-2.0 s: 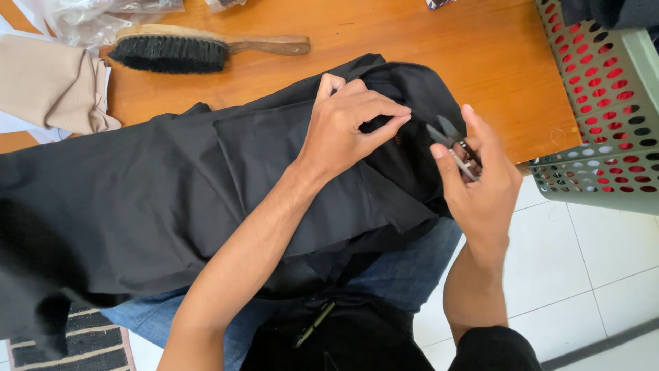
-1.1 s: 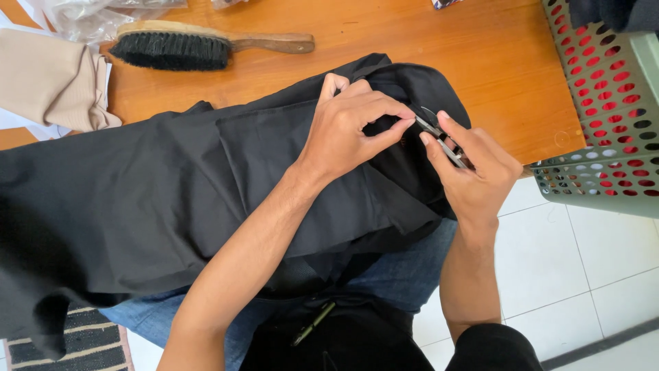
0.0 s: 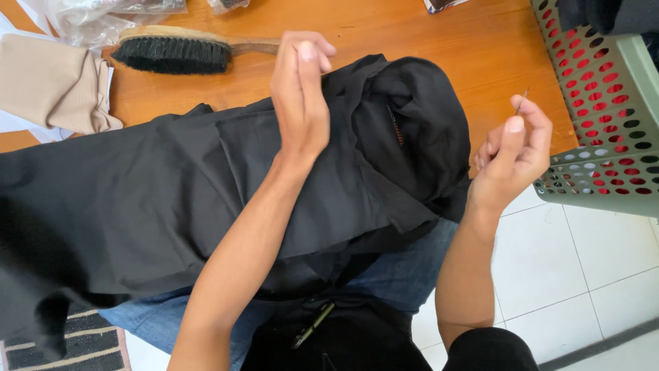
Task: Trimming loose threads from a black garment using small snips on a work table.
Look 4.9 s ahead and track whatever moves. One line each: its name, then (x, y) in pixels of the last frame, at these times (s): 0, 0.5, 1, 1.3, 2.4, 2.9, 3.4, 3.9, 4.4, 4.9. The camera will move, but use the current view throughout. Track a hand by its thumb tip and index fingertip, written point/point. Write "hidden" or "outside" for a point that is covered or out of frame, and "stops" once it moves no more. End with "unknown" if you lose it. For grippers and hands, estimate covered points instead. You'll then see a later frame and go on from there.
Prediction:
small thread snips: (517, 111) (488, 116) (491, 108) (499, 103) (498, 94) (498, 106) stops
left hand: (306, 49)/(331, 63) (381, 56)/(382, 70) (384, 57)/(394, 48) (415, 111)/(417, 108) (356, 152)/(356, 103) (345, 122)/(358, 85) (339, 106)/(365, 67) (359, 115)/(370, 62) (373, 139)/(384, 66) (371, 129)/(379, 92)
right hand: (519, 119)/(513, 106) (435, 111)/(459, 91) (443, 109)/(450, 101) (457, 97)/(462, 99) (471, 92)/(482, 76) (480, 96)/(475, 81) (448, 131)/(462, 93) (450, 82)/(451, 66) (378, 131)/(409, 118) (377, 130)/(406, 124)

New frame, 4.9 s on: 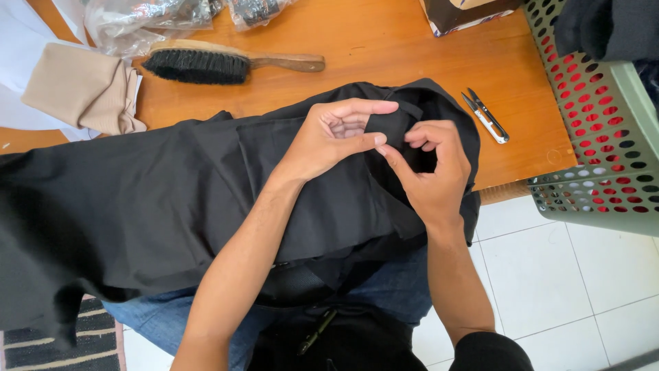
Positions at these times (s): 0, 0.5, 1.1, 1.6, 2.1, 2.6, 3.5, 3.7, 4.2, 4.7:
left hand: (378, 139)/(387, 105) (381, 144)/(387, 117) (382, 136)/(394, 109) (351, 127)/(369, 105) (384, 132)/(370, 107) (392, 135)/(388, 92) (385, 123)/(370, 109) (371, 120)/(381, 97) (374, 122)/(388, 108) (381, 138)/(392, 109)
right hand: (384, 140)/(411, 135) (400, 131)/(401, 133) (521, 114)/(566, 80) (442, 98)/(437, 86) (441, 98)/(435, 92) (412, 97)/(408, 84) (405, 90)/(398, 82) (407, 84)/(396, 82) (407, 90)/(398, 87) (472, 106)/(483, 92)

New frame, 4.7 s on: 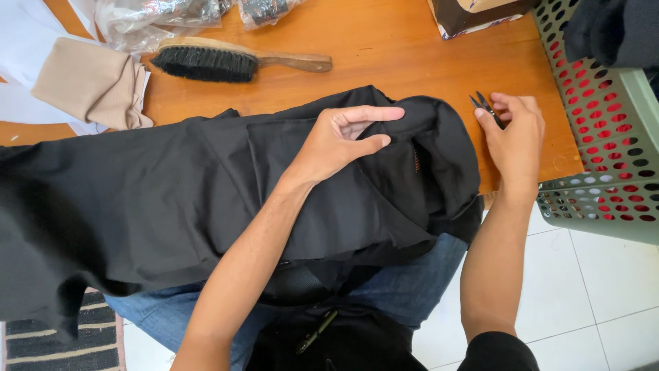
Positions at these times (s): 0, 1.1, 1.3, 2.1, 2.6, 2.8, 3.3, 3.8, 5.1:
small thread snips: (490, 112) (416, 111) (422, 113) (418, 121) (423, 119) (425, 116) (426, 121) (424, 121) (408, 73)
black trousers: (257, 196) (246, 192) (249, 192) (248, 194) (249, 195) (249, 195) (250, 196) (250, 195) (244, 190)
left hand: (388, 141)/(400, 112) (380, 110)/(388, 81) (382, 112)/(392, 83) (377, 121)/(386, 104) (376, 113)/(380, 111) (374, 117)/(377, 113) (377, 120)/(382, 94) (376, 114)/(384, 101) (376, 86)/(381, 61)
right hand: (480, 111)/(491, 97) (389, 130)/(395, 107) (390, 128)/(396, 110) (393, 129)/(396, 118) (396, 124)/(400, 111) (401, 121)/(402, 109) (396, 129)/(402, 118) (395, 129)/(400, 117) (386, 77)/(378, 75)

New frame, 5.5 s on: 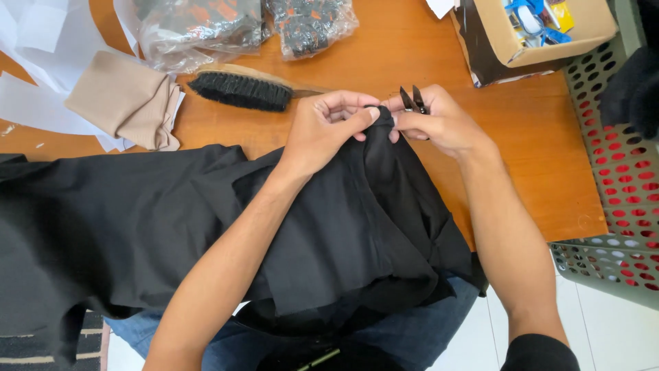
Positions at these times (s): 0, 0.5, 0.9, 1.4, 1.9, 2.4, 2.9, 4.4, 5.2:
small thread snips: (415, 102) (427, 106) (413, 113) (415, 115) (416, 117) (416, 119) (417, 120) (423, 121) (423, 121)
left hand: (378, 116)/(378, 100) (387, 129)/(382, 104) (376, 123)/(373, 118) (371, 120)/(368, 120) (374, 122)/(372, 117) (376, 121)/(375, 116) (376, 118)/(378, 114) (381, 120)/(382, 131) (381, 120)/(384, 128)
right hand: (387, 122)/(372, 107) (394, 128)/(389, 116) (389, 118)/(379, 122) (418, 98)/(400, 98) (395, 119)/(395, 104) (394, 121)/(393, 106) (395, 120)/(392, 109) (401, 130)/(404, 117) (399, 129)/(402, 117)

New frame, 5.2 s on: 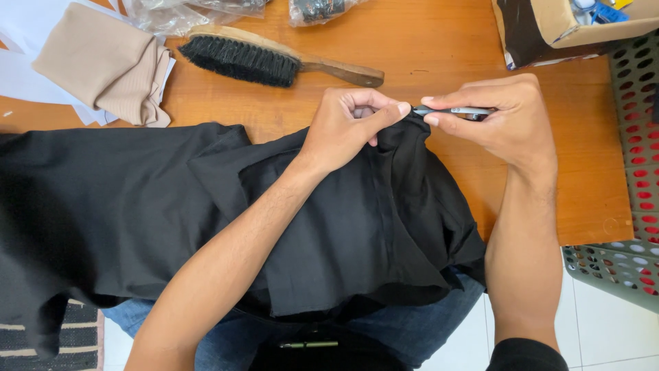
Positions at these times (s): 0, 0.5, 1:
small thread snips: (454, 110) (453, 112) (492, 81)
right hand: (425, 118)/(429, 104) (426, 119)/(430, 107) (463, 78)/(473, 59)

